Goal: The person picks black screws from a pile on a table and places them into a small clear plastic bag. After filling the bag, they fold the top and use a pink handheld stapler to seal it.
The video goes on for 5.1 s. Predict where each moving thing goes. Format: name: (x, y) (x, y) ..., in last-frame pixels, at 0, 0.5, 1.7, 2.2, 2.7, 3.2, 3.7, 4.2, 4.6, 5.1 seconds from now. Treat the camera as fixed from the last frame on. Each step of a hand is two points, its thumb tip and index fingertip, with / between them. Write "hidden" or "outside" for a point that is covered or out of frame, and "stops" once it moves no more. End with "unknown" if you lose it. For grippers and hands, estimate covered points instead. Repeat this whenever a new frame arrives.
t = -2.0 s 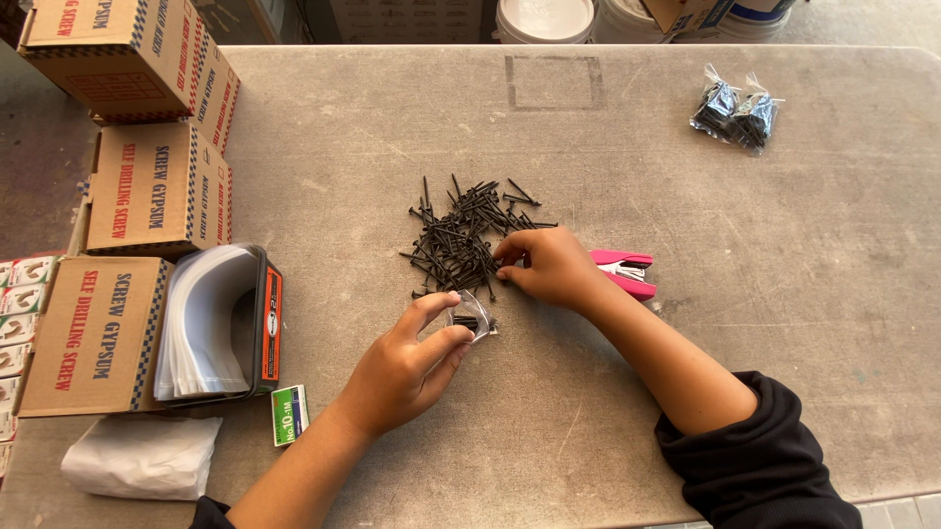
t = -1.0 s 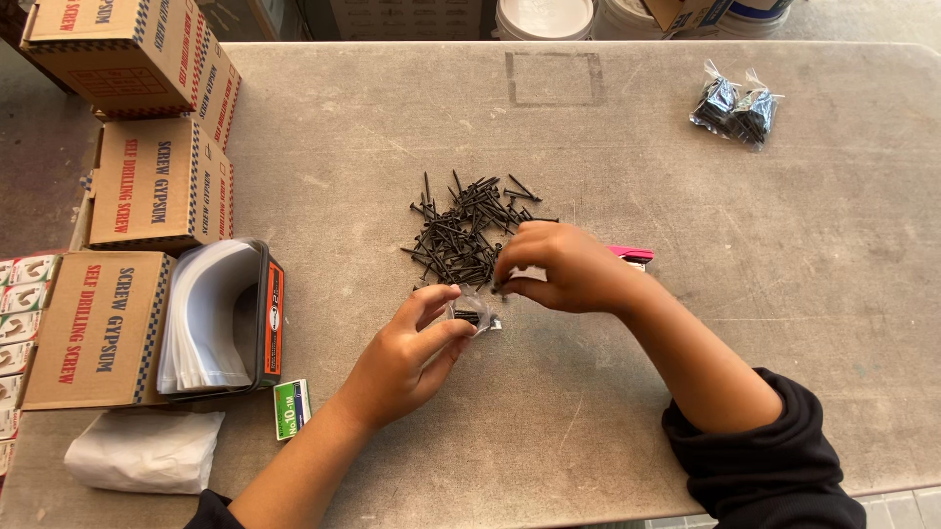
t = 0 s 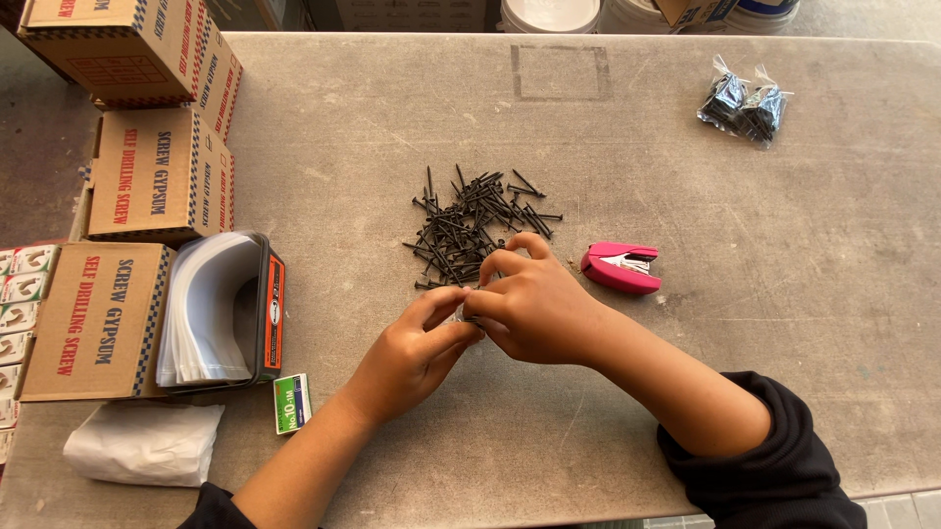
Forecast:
pinch of black screws: hidden hidden hidden (492, 295) (466, 290) hidden hidden hidden hidden hidden
left hand: (470, 334)/(480, 329) (468, 329)/(475, 328) (452, 334)/(459, 331) (451, 335)/(458, 331) (456, 328)/(466, 327) (460, 328)/(467, 327) (465, 330)/(474, 331) (449, 318)/(458, 318) (454, 319)/(459, 313) (444, 322)/(451, 319)
right hand: (479, 311)/(479, 316) (481, 310)/(478, 312) (516, 262)/(508, 279) (506, 283)/(508, 291) (463, 301)/(460, 273) (465, 315)/(464, 319) (473, 318)/(472, 320) (492, 317)/(470, 306) (493, 306)/(497, 308) (507, 286)/(500, 288)

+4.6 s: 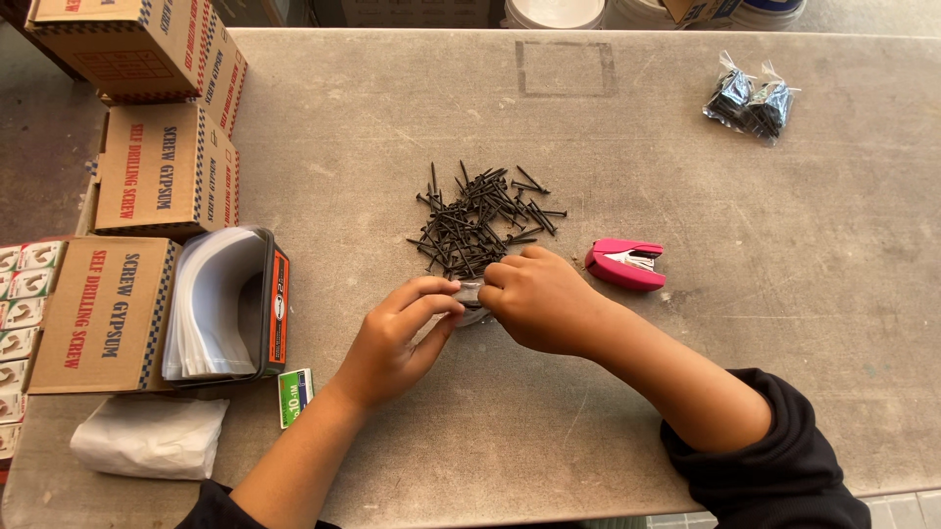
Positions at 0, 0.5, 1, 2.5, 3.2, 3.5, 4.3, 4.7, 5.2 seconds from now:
pinch of black screws: hidden hidden hidden (473, 288) (468, 311) (462, 303) hidden hidden hidden
left hand: (457, 314)/(463, 308) (447, 317)/(455, 314) (445, 319)/(453, 314) (456, 321)/(465, 319) (467, 334)/(479, 334) (461, 329)/(473, 327) (463, 330)/(468, 329) stops
right hand: (497, 302)/(500, 304) (511, 282)/(503, 284) (504, 255)/(502, 255) (475, 287)/(471, 285) (480, 323)/(475, 315) (464, 309)/(463, 305) (521, 248)/(508, 261) (506, 280)/(508, 286) (521, 251)/(518, 245)

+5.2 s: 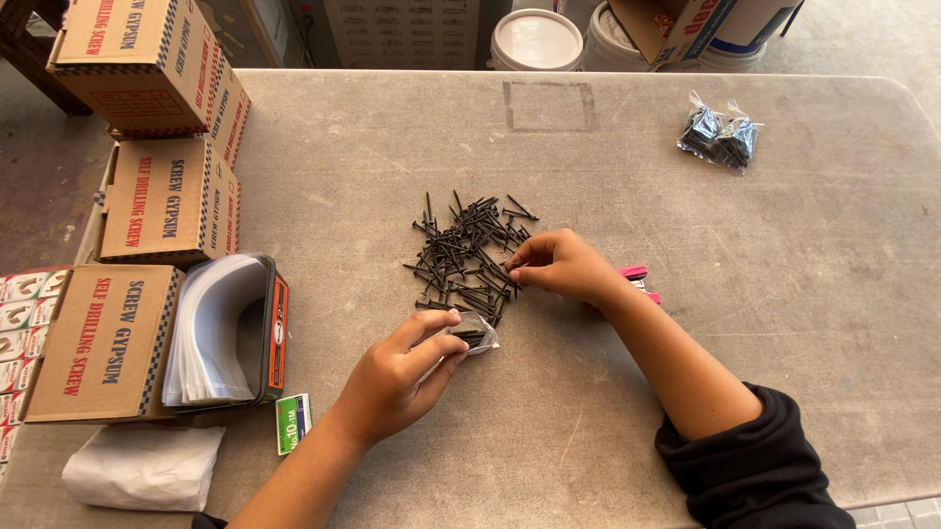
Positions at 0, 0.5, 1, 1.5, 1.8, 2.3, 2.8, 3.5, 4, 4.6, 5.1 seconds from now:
pinch of black screws: hidden hidden hidden hidden hidden (515, 306) (468, 328) hidden hidden hidden hidden
left hand: (455, 355)/(461, 348) (458, 357)/(462, 350) (456, 355)/(461, 351) (457, 357)/(463, 351) (458, 357)/(462, 350) (458, 358)/(462, 349) (458, 358)/(466, 348) (462, 356)/(474, 357) (464, 359)/(463, 303) (465, 364)/(460, 297) (466, 369)/(457, 292)
right hand: (513, 277)/(510, 271) (509, 273)/(504, 242) (507, 286)/(503, 285) (512, 284)/(500, 283) (514, 297)/(520, 308) (505, 322)/(494, 307) (468, 327)/(462, 317) (504, 350)/(477, 346) (488, 331)/(484, 341) (489, 337)/(485, 341) (488, 353)/(475, 337)

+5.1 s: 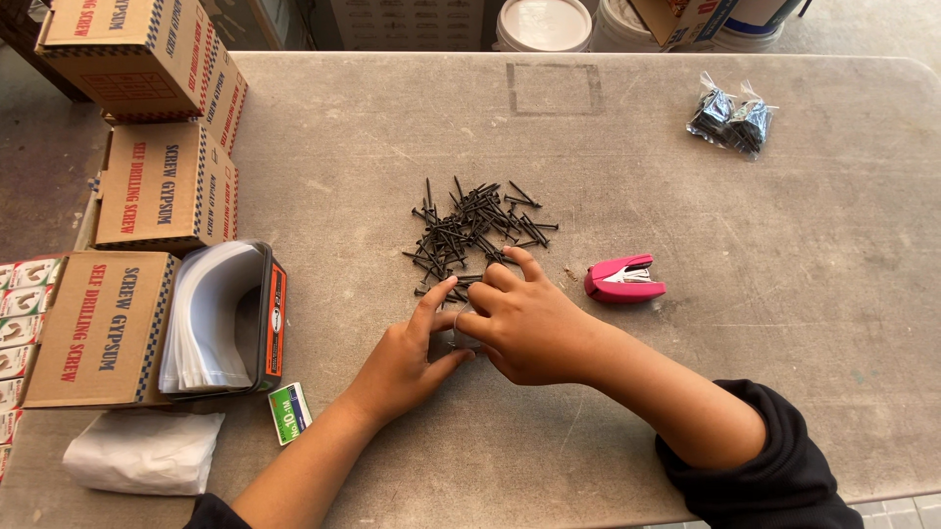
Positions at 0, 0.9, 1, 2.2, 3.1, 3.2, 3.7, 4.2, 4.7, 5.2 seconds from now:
small clear plastic bag: (462, 335) (478, 329) (477, 328) (476, 341) (475, 348) (476, 344) (467, 321) (462, 311) stops
pinch of black screws: hidden (521, 287) (519, 286) (463, 328) hidden hidden hidden hidden hidden hidden
left hand: (465, 358)/(456, 280) (459, 349)/(465, 336) (458, 348)/(467, 336) (462, 344)/(473, 346) (466, 339)/(471, 336) (463, 339)/(466, 336) (458, 341)/(461, 336) (452, 331)/(453, 324) (450, 328)/(451, 323) (455, 337)/(461, 331)
right hand: (487, 342)/(474, 325) (548, 268)/(512, 292) (528, 282)/(511, 273) (475, 331)/(474, 327) (501, 321)/(496, 337) (499, 323)/(491, 339) (528, 270)/(503, 287) (512, 288)/(494, 291) (499, 296)/(477, 287) (492, 288)/(487, 259)

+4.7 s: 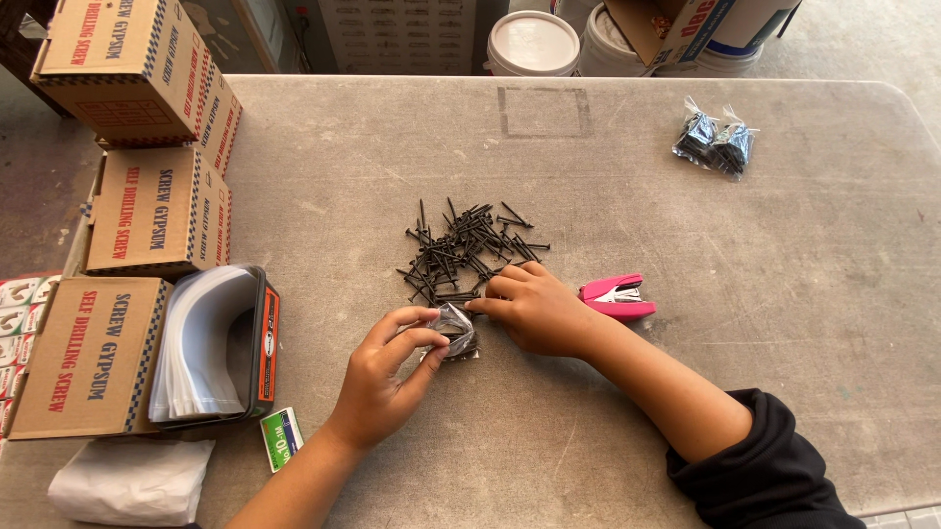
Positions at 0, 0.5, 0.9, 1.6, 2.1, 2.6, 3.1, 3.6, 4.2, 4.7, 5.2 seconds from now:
small clear plastic bag: (454, 334) (461, 334) (457, 341) (463, 350) (463, 350) (457, 351) (461, 356) (471, 362) (468, 374) (469, 376) (465, 362)
pinch of black screws: (470, 304) (478, 297) (459, 333) hidden hidden hidden hidden hidden hidden hidden hidden
left hand: (444, 350)/(444, 346) (448, 360)/(454, 354) (455, 366)/(463, 360) (456, 363)/(463, 360) (465, 366)/(468, 366) (459, 365)/(464, 362) (448, 357)/(452, 358) (450, 382)/(453, 378) (443, 398)/(445, 396) (442, 402)/(447, 398) (432, 386)/(447, 377)
right hand: (492, 315)/(470, 306) (484, 309)/(479, 281) (465, 337)/(456, 329) (464, 349)/(455, 342) (474, 353)/(477, 359) (470, 342)/(470, 345) (472, 343)/(474, 354) (510, 286)/(494, 293) (486, 310)/(494, 304) (463, 288)/(448, 286) (457, 293)/(448, 288)

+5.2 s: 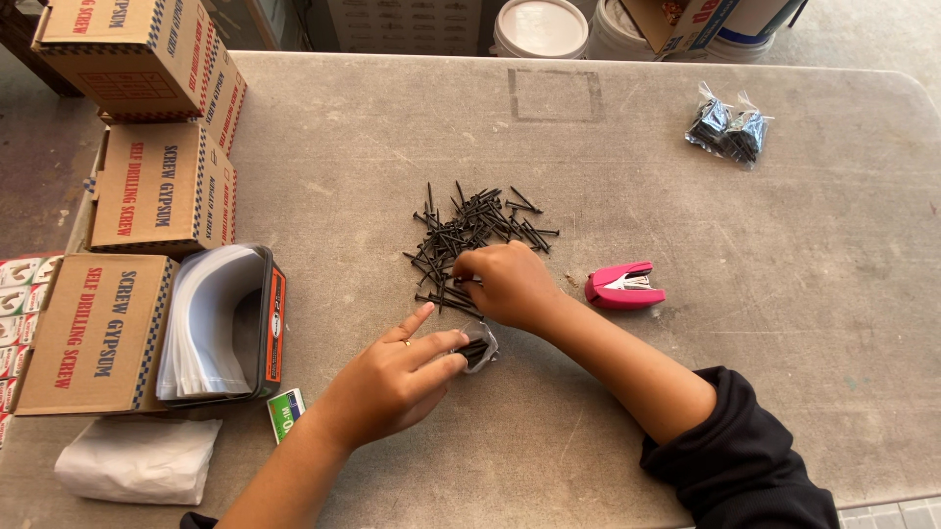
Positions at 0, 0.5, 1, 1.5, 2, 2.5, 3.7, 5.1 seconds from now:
small clear plastic bag: (478, 348) (477, 347) (466, 346) (467, 348) (476, 343) (471, 350) (489, 363) (482, 359)
pinch of black screws: (462, 281) (472, 314) (459, 331) hidden hidden hidden hidden hidden
pinch of black screws: hidden hidden hidden hidden hidden (460, 302) (466, 300) (479, 351)
left hand: (444, 372)/(459, 363) (453, 349)/(461, 345) (451, 342)/(458, 339) (453, 343)/(460, 343) (457, 348)/(461, 350) (455, 346)/(457, 348) (465, 387)/(475, 382) (465, 363)/(477, 348)
right hand: (467, 281)/(458, 275) (465, 318)/(459, 316) (463, 323)/(466, 331) (465, 338)/(466, 335) (491, 330)/(490, 333) (491, 341)/(485, 343) (478, 309)/(481, 294) (499, 338)/(500, 341)

